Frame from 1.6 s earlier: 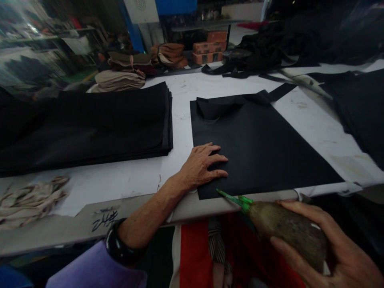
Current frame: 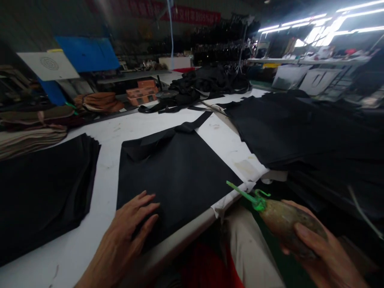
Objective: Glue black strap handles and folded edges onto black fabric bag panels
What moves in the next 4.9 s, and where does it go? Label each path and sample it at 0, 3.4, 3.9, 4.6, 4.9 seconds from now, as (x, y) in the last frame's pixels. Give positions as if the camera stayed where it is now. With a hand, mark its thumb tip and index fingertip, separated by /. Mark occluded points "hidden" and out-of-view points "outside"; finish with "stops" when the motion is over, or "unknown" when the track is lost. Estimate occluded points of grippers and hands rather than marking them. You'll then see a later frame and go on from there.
glue bottle with green nozzle: (287, 224) (29, 262) stops
right hand: (297, 223)/(284, 207) (186, 124)/(187, 125) (183, 125)/(181, 124) (231, 151)/(226, 149) (228, 157)/(223, 156)

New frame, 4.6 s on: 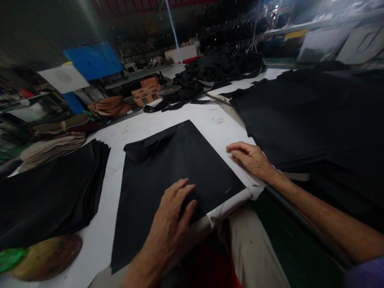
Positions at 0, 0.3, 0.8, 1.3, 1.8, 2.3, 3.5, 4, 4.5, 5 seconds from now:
black fabric bag panel with straps: (171, 184) (171, 184) (171, 184) (174, 176) (173, 176) (173, 177) (179, 181) (158, 184) (155, 191) (153, 192)
left hand: (190, 200)/(194, 187) (205, 202)/(209, 186) (219, 201)/(219, 184) (210, 189)/(215, 180) (216, 189)/(215, 181) (214, 191)/(216, 184) (89, 256)/(99, 241) (91, 257)/(101, 242) (99, 254)/(109, 239) (124, 254)/(130, 246)
right hand: (232, 150)/(226, 148) (229, 156)/(223, 156) (229, 157)/(223, 157) (221, 186)/(217, 169) (222, 186)/(217, 171) (224, 188)/(217, 171) (149, 155)/(153, 155) (152, 214)/(150, 211) (156, 240)/(146, 243) (142, 242)/(135, 242)

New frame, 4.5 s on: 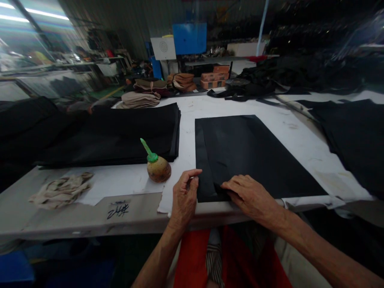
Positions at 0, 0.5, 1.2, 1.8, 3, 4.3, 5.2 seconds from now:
left hand: (196, 178)/(201, 172) (212, 186)/(218, 184) (210, 195)/(220, 189) (216, 200)/(222, 194) (194, 201)/(206, 199) (223, 199)/(224, 174) (199, 161)/(190, 157)
right hand: (230, 191)/(220, 189) (230, 185)/(224, 182) (245, 183)/(237, 182) (235, 186)/(236, 183) (231, 196)/(222, 193) (284, 172)/(286, 155) (292, 160)/(289, 157)

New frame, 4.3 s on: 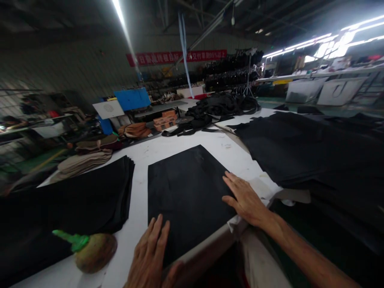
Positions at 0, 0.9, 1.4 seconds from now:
black fabric bag panel with straps: (187, 196) (196, 193) (206, 204)
left hand: (174, 259)/(168, 229) (148, 221)/(143, 217) (160, 219)/(155, 230)
right hand: (222, 199)/(222, 181) (233, 180)/(233, 176) unknown

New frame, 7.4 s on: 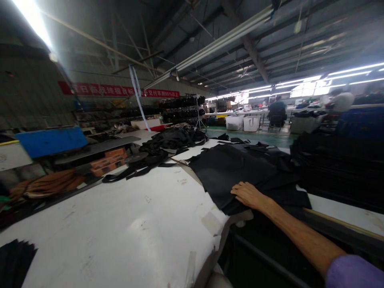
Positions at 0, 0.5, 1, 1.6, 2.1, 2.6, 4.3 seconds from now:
black fabric bag panel with straps: (231, 172) (211, 185) (147, 265) (149, 266) (149, 262) stops
right hand: (236, 198)/(234, 195) (191, 218)/(190, 221) outside (189, 247)/(186, 229) (190, 276)/(182, 256) outside/(182, 276) unknown

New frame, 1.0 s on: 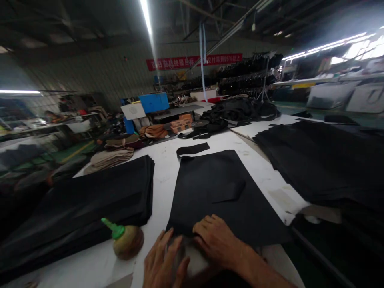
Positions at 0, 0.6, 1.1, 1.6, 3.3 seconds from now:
left hand: (181, 260)/(182, 244) (182, 263)/(182, 266) (190, 274)/(193, 275) (138, 254)/(108, 245) (205, 221)/(206, 210)
right hand: (195, 241)/(194, 237) (254, 201)/(251, 188) (252, 221)/(243, 204) (256, 232)/(248, 217) unknown

